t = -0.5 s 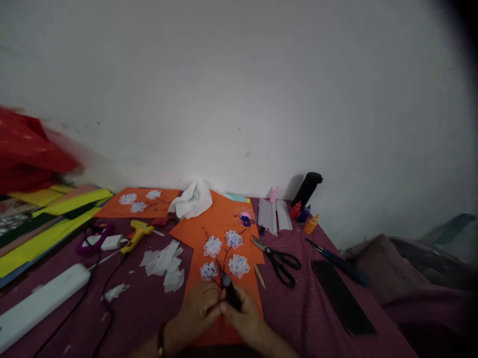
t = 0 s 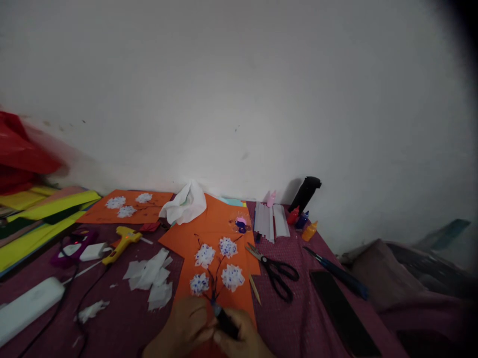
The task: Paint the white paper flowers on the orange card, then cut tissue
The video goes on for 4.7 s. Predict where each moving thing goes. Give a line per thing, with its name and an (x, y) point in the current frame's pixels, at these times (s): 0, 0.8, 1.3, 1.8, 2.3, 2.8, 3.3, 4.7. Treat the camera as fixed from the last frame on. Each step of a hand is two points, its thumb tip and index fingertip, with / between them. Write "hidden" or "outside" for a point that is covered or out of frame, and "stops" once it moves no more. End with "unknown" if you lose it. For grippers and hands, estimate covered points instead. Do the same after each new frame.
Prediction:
black marker pen: (226, 322) (226, 322) (237, 300) (227, 305) (228, 308) (224, 305) (275, 248) (271, 244)
left hand: (215, 324)/(207, 329) (217, 336)/(216, 339) (129, 324)/(144, 319) (74, 336)/(100, 321) (86, 309)/(95, 306) (101, 300)/(114, 296) (150, 263)/(156, 259) (244, 231)/(238, 249)
right hand: (210, 340)/(209, 336) (216, 343)/(212, 334) (226, 319)/(223, 316) (215, 323)/(217, 316) (213, 326)/(215, 319) (212, 322)/(214, 318) (264, 253)/(261, 254) (264, 250)/(260, 242)

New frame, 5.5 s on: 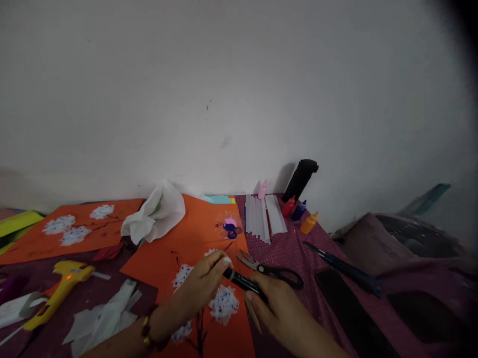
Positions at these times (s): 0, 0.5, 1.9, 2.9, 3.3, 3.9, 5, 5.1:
black marker pen: (246, 284) (243, 286) (343, 287) outside outside outside stops
clear plastic paint palette: (230, 228) (230, 228) (233, 247) outside outside stops
small tissue wad: (226, 261) (231, 262) hidden outside outside hidden hidden hidden
left hand: (230, 257)/(228, 272) (233, 260)/(233, 272) (220, 238)/(213, 246) outside outside outside outside outside
right hand: (249, 292)/(243, 295) (242, 291)/(248, 307) (325, 302)/(324, 296) outside outside outside outside outside

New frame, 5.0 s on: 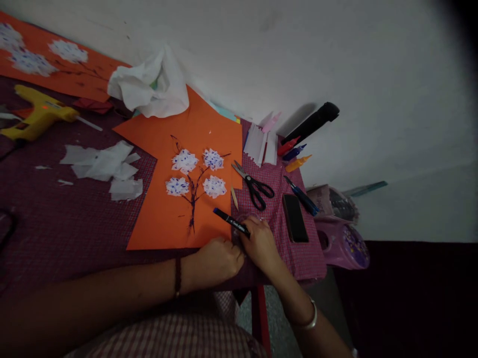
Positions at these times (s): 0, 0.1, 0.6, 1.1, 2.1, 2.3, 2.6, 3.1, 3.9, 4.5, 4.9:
black marker pen: (232, 222) (232, 222) (251, 216) (265, 226) (243, 234) (243, 235) (248, 238) (256, 239) (257, 231) (247, 232) (266, 257)
left hand: (236, 261)/(235, 261) (236, 261)/(235, 261) (236, 260)/(235, 260) (230, 259)/(232, 260) (231, 260)/(233, 261) (231, 260)/(233, 261) (231, 260)/(234, 259) (230, 262)/(233, 260) (236, 275)/(236, 273) (227, 271)/(229, 270) (227, 255)/(232, 257)
right hand: (241, 229)/(240, 234) (241, 228)/(239, 233) (247, 228)/(248, 233) (262, 235)/(261, 239) (255, 239)/(252, 244) (257, 241)/(255, 248) (259, 249)/(257, 255) (255, 263)/(245, 252) (252, 255)/(240, 248) (248, 245)/(248, 241) (273, 264)/(265, 258)

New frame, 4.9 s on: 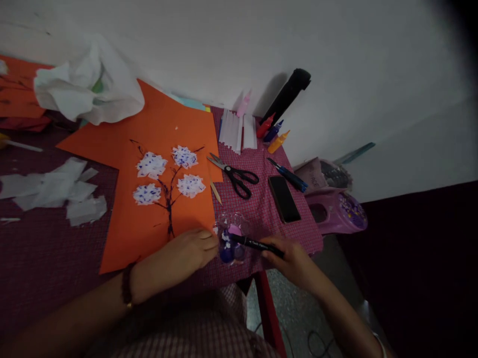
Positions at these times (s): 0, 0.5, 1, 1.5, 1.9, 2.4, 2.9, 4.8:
black marker pen: (257, 246) (253, 247) (243, 244) (244, 230) (221, 224) (215, 227) (218, 233) outside
small tissue wad: (225, 237) (226, 238) (217, 232) (221, 230) (217, 231) hidden hidden outside
left hand: (214, 254)/(221, 255) (217, 251)/(227, 254) (218, 258)/(221, 257) (218, 257)/(221, 256) (219, 257)/(222, 256) (220, 258)/(223, 256) (216, 258)/(221, 255) outside
right hand: (264, 252)/(256, 247) (262, 253)/(251, 248) (252, 254)/(246, 248) (243, 241)/(238, 237) (230, 233)/(223, 225) (227, 232)/(228, 234) (236, 239)/(234, 242) outside

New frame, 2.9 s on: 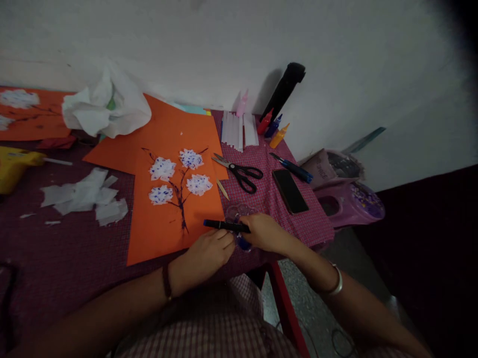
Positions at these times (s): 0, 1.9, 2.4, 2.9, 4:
black marker pen: (227, 227) (33, 337) hidden hidden outside
left hand: (227, 249)/(232, 248) (158, 352)/(159, 357) unknown
right hand: (245, 231)/(244, 234) outside unknown

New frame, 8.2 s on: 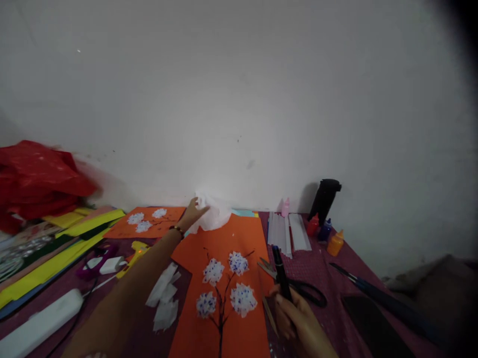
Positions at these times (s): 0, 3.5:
large crumpled white tissue: (209, 213) (199, 204)
left hand: (208, 207)/(202, 198) (213, 179)/(215, 177)
right hand: (275, 293)/(270, 296) (282, 286)/(278, 291)

